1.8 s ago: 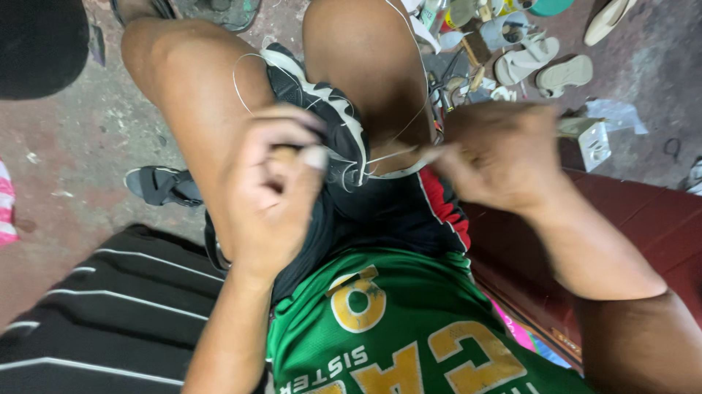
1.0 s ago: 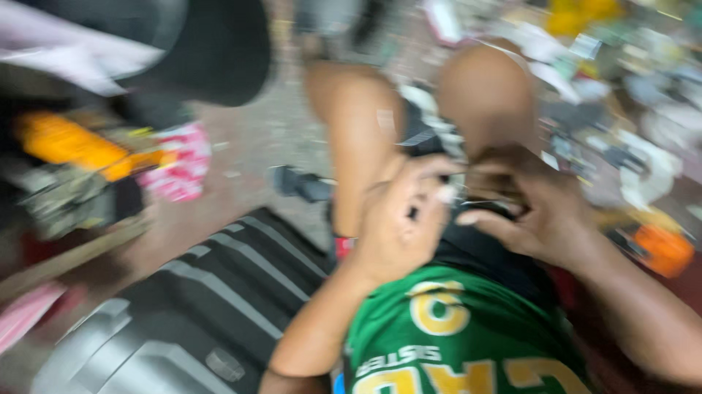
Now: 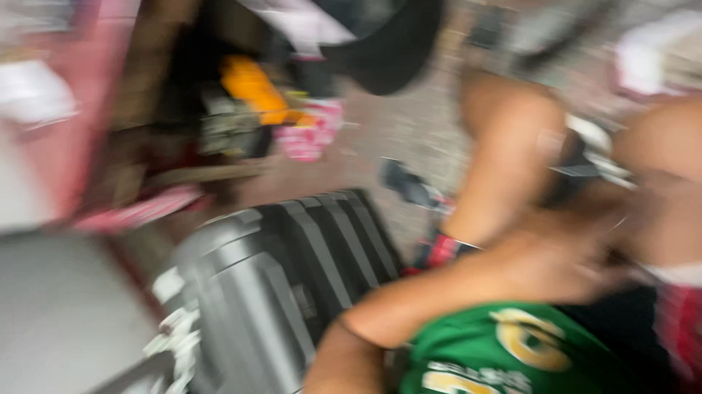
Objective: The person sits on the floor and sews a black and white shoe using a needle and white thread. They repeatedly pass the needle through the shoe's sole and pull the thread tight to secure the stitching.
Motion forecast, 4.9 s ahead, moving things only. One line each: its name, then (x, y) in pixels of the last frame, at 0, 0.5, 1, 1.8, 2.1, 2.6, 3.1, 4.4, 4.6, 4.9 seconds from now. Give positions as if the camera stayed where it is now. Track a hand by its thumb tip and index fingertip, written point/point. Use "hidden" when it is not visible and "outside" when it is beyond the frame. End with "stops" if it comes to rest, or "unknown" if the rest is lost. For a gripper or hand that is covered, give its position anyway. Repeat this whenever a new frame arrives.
black and white shoe: (587, 159) (587, 159) (593, 177) (589, 171) (607, 168) stops
white thread: (667, 213) (628, 203) (601, 221) (585, 191) (572, 142) (608, 208) (639, 138) (603, 159) (593, 157) (593, 157)
sewing awl with wooden handle: hidden hidden (638, 245) (643, 239) hidden hidden hidden hidden (661, 243) (632, 247)
left hand: (641, 273)/(646, 191) (603, 260)/(639, 181) (569, 217)/(561, 213) (543, 194)/(554, 171) (585, 219)/(587, 200) (554, 204)/(544, 204) (597, 219)/(606, 200) (595, 248)/(586, 220) stops
right hand: (674, 242)/(674, 240) (630, 253)/(629, 231) (576, 243)/(606, 206) (580, 243)/(612, 195) (648, 223)/(668, 155) outside/(696, 246) outside outside (693, 262)/(671, 235) (653, 270)/(633, 235)

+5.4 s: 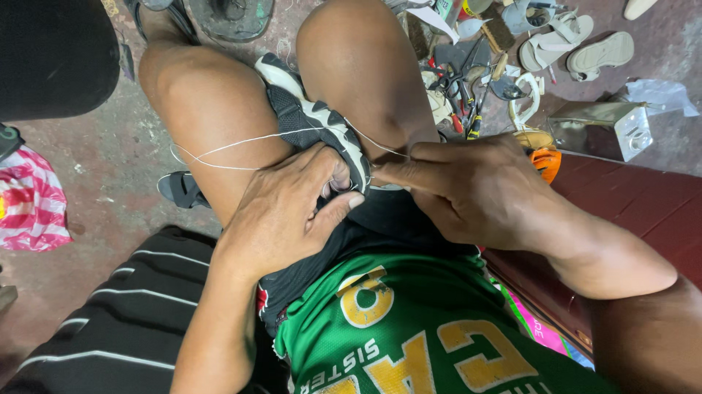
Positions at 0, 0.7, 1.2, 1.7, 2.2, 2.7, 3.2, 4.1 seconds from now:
black and white shoe: (316, 118) (298, 120) (308, 114) (312, 113) (314, 121) (301, 120) (304, 117) (296, 118)
white thread: (280, 135) (280, 135) (280, 135) (249, 133) (254, 144) (256, 137) (337, 172) (376, 175)
sewing awl with wooden handle: (389, 175) (434, 137) (424, 140) (433, 126) (426, 138) (382, 157) (375, 157) (430, 173)
left hand: (359, 197)/(340, 176) (389, 172)/(354, 157) (388, 171)/(356, 149) (353, 182)/(321, 159) (295, 170)/(307, 174) (334, 171)/(332, 157) (335, 168)/(323, 156) (364, 203)/(344, 176)
right hand: (417, 187)/(383, 170) (437, 141)/(409, 138) (421, 144)/(399, 145) (422, 142)/(406, 139) (408, 149)/(397, 144) (397, 160)/(382, 152) (397, 168)/(395, 156) (412, 180)/(449, 168)

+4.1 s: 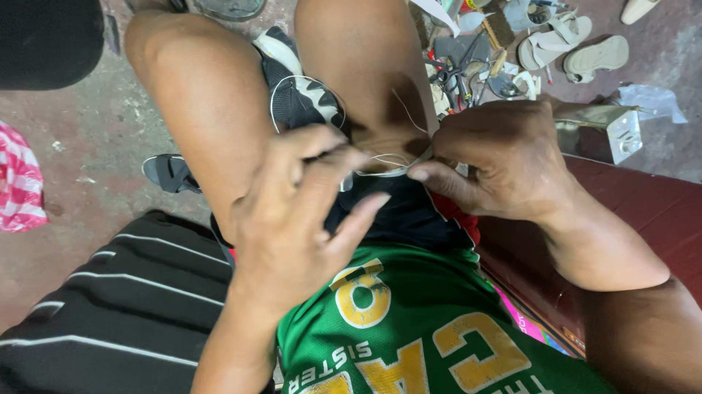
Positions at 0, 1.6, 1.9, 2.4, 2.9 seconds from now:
white thread: (386, 161) (349, 145) (338, 158) (336, 171) (244, 165)
sewing awl with wooden handle: (433, 164) hidden hidden (397, 158) (386, 153)
left hand: (369, 192)/(350, 161) (390, 199)/(316, 80) (379, 200)/(325, 97) (334, 170)/(323, 163) (115, 144)/(88, 192)

